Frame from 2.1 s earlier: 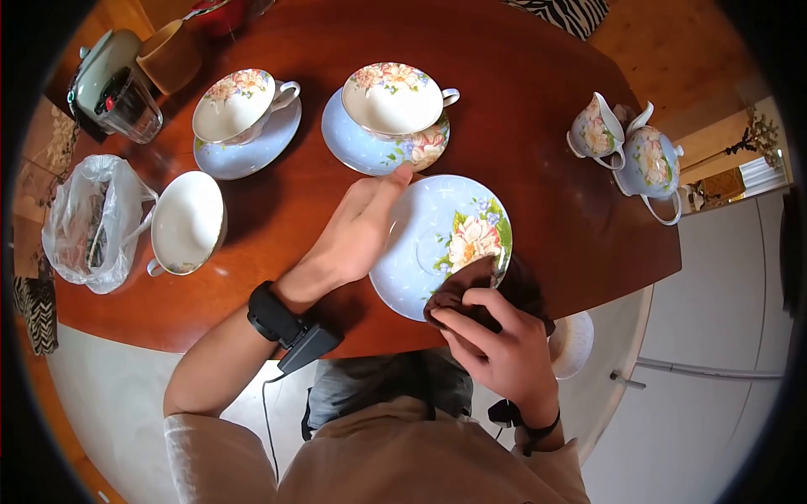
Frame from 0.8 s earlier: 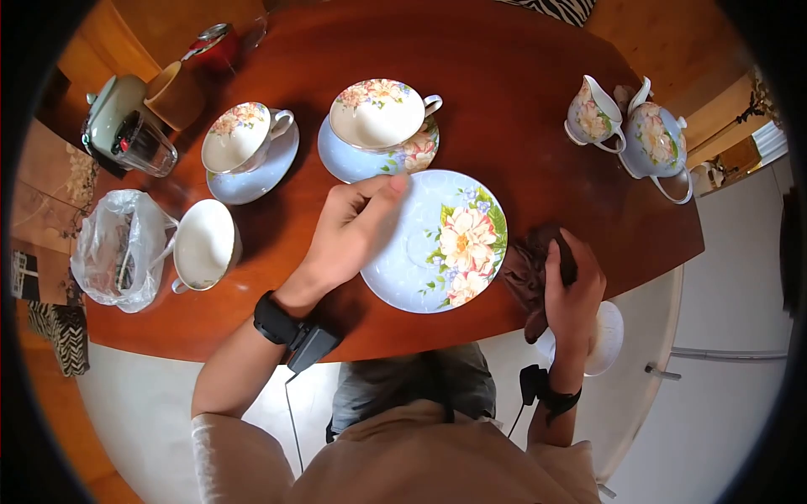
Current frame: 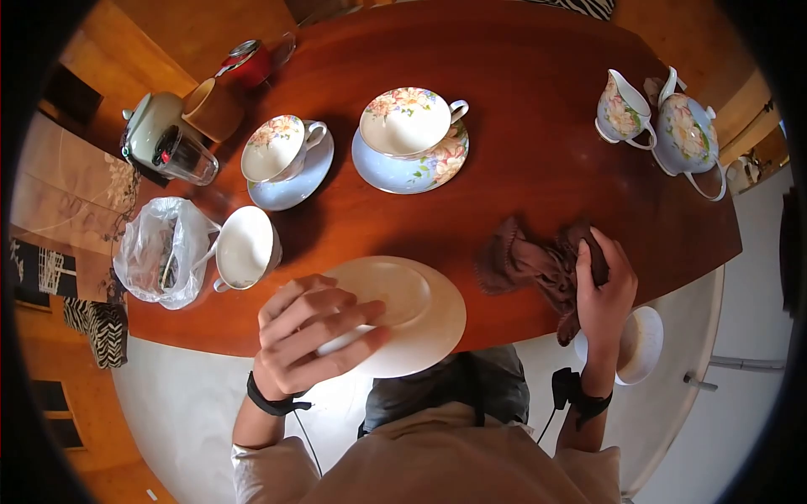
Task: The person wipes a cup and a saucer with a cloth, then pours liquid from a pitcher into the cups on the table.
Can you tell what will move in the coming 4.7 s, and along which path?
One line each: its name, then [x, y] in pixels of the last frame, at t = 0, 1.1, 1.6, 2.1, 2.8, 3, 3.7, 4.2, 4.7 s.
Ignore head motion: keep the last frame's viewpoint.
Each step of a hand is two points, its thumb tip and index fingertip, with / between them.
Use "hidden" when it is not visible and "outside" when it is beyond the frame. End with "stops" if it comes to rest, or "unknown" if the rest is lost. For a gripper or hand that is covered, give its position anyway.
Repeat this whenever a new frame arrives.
brown cloth: [540, 265] [495, 269] [447, 299] [482, 275] [498, 264] [499, 270] [496, 262] [493, 267] [486, 287]
left hand: [365, 331]/[386, 327] [379, 340]/[347, 295] [367, 320]/[365, 296] [374, 326]/[366, 297] [375, 323]/[363, 298] [376, 324]/[364, 298] [378, 327]/[365, 301] stops
right hand: [585, 245]/[592, 231] [502, 286]/[504, 254] [430, 345]/[401, 331] [488, 287]/[470, 264] [499, 292]/[476, 267] [507, 294]/[484, 272] [484, 302]/[456, 278] [469, 312]/[443, 290] [471, 347]/[435, 338]

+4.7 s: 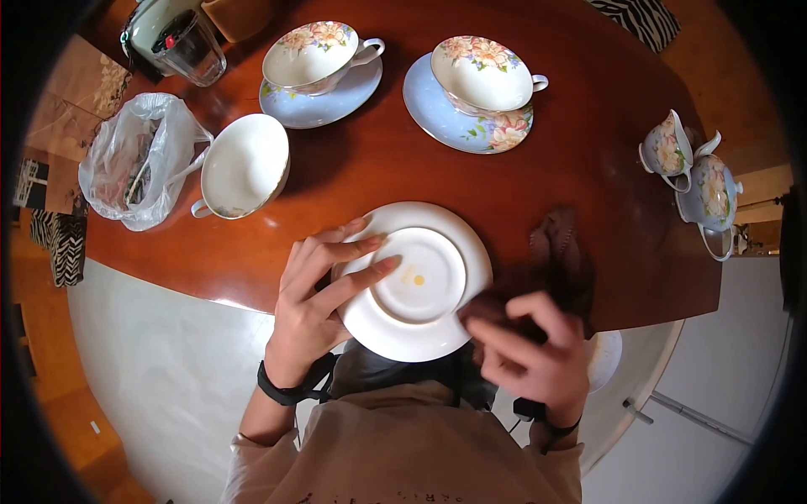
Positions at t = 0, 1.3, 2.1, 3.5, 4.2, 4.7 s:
blue floral saucer: [414, 280] [407, 279] [407, 277] [411, 288] [407, 289] [398, 284]
brown cloth: [536, 280] [509, 242] [521, 257] [508, 232] [449, 201] [431, 221]
left hand: [390, 300]/[393, 262] [384, 302]/[390, 265] [388, 301]/[391, 264] [385, 308]/[390, 273] [371, 306]/[389, 275] [358, 292]/[384, 264]
right hand: [499, 339]/[474, 324] [511, 280]/[478, 254] [502, 294]/[477, 264] [495, 254]/[481, 227] [455, 229]/[410, 208] [436, 256]/[394, 231]

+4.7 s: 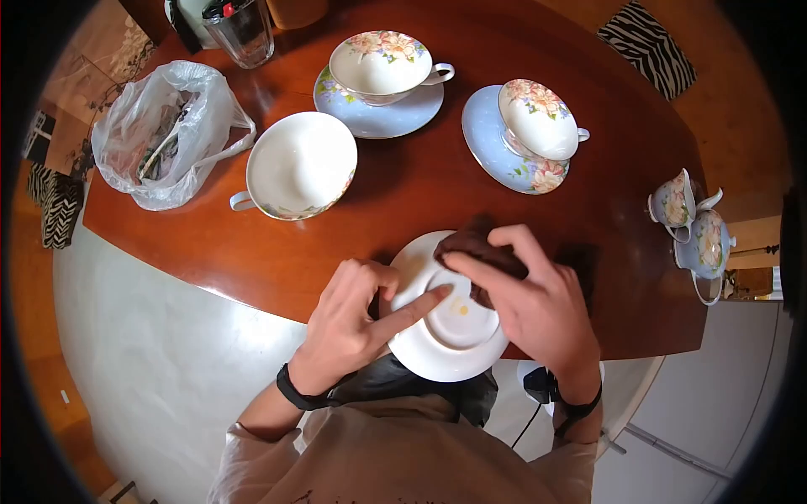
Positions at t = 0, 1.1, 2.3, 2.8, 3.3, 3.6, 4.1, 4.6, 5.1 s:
brown cloth: [489, 252] [522, 250] [519, 278] [503, 275] [465, 252] [455, 238] [460, 238] [503, 268] [548, 282]
left hand: [404, 309]/[442, 287] [404, 315]/[443, 290] [402, 318]/[436, 298] [402, 329]/[438, 319] [402, 335]/[438, 316] [403, 333]/[442, 314] [401, 330]/[445, 310] stops
right hand: [487, 283]/[458, 258] [514, 279]/[495, 251] [500, 308]/[477, 281] [487, 312]/[460, 288] [467, 290]/[439, 255] [465, 273]/[437, 245] [474, 269]/[436, 243] [504, 298]/[474, 280] [543, 313]/[518, 297]

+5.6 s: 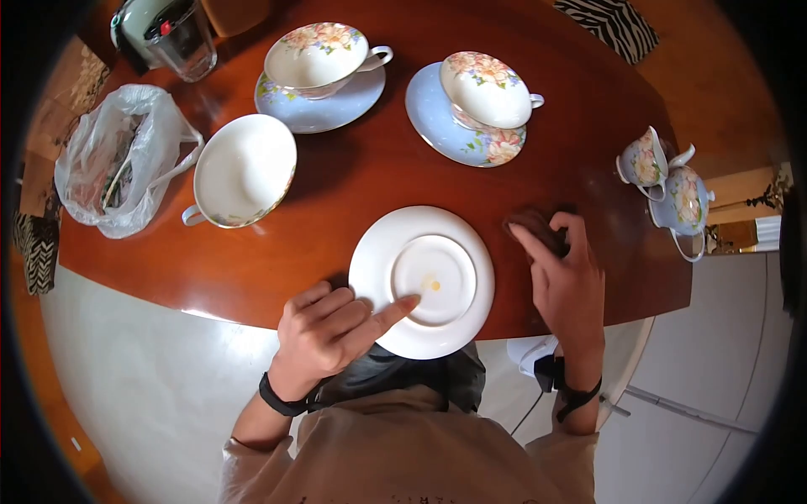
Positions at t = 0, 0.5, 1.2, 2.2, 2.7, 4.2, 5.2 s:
blue floral saucer: [422, 282] [421, 281] [438, 283] [613, 165] [580, 141] [574, 147] [574, 147]
brown cloth: [540, 232] [545, 244] [552, 252] [590, 261] [591, 260] [571, 258] [572, 264]
floral teacup: [245, 171] [245, 171] [245, 171] [245, 171] [245, 171] [243, 172] [247, 221]
left hand: [371, 320]/[410, 294] [375, 319]/[409, 293] [392, 308]/[433, 285] [615, 134]/[588, 137] [566, 103]/[539, 82] [238, 255]/[229, 108] [260, 289]/[235, 148]
right hand: [548, 259]/[523, 227] [534, 272]/[508, 242] [540, 278]/[528, 248] [550, 288]/[565, 260] [551, 288]/[564, 260] [552, 280]/[553, 256] [552, 281]/[553, 258]

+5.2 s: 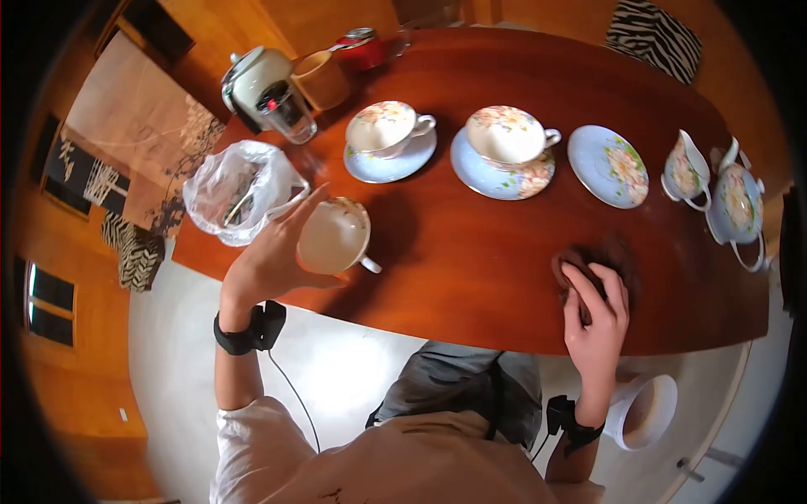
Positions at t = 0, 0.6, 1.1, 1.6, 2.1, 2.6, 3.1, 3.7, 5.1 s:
brown cloth: [593, 275] [605, 272] [613, 273] [611, 270] [611, 271] [611, 270] [611, 273] [596, 263] [561, 278]
floral teacup: [333, 236] [562, 137] [630, 149] [623, 151] stops
left hand: [335, 279]/[324, 187] [573, 211]/[555, 88] [651, 181]/[608, 115] [646, 185]/[602, 114] [646, 190]/[607, 118] [643, 189]/[604, 116] [674, 202]/[658, 146] [491, 441]/[488, 429] [478, 418]/[474, 413]
right hand: [577, 293]/[570, 269] [578, 298]/[574, 269] [579, 303]/[578, 272] [578, 303]/[578, 271] [578, 301]/[578, 268] [579, 297]/[577, 267] [578, 297]/[577, 268] [559, 290]/[574, 257] [476, 319]/[499, 339]

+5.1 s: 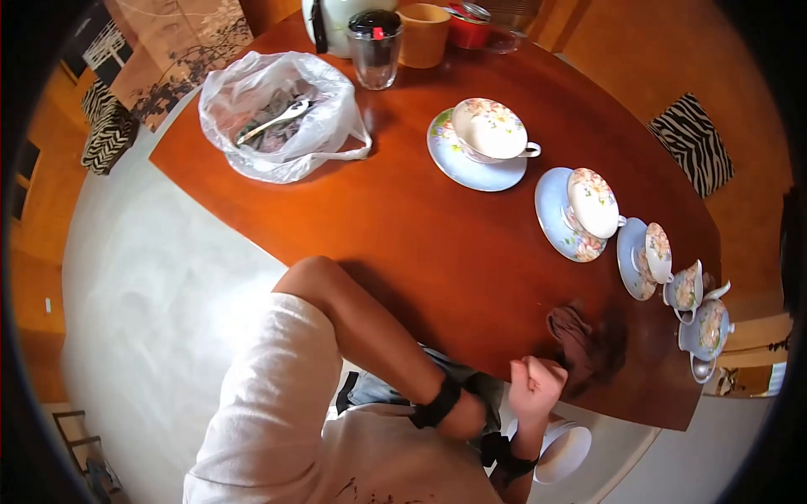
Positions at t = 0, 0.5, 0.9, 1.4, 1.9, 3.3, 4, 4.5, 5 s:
small white spoon: [277, 120] [277, 120] [277, 120] [291, 111] stops
left hand: [455, 432]/[452, 427] [403, 362]/[419, 331] [262, 138]/[266, 129] [278, 130]/[286, 124] [270, 125]/[279, 116] [276, 137]/[283, 128] [280, 135]/[286, 128] [275, 125]/[279, 115] [278, 128]/[284, 120]

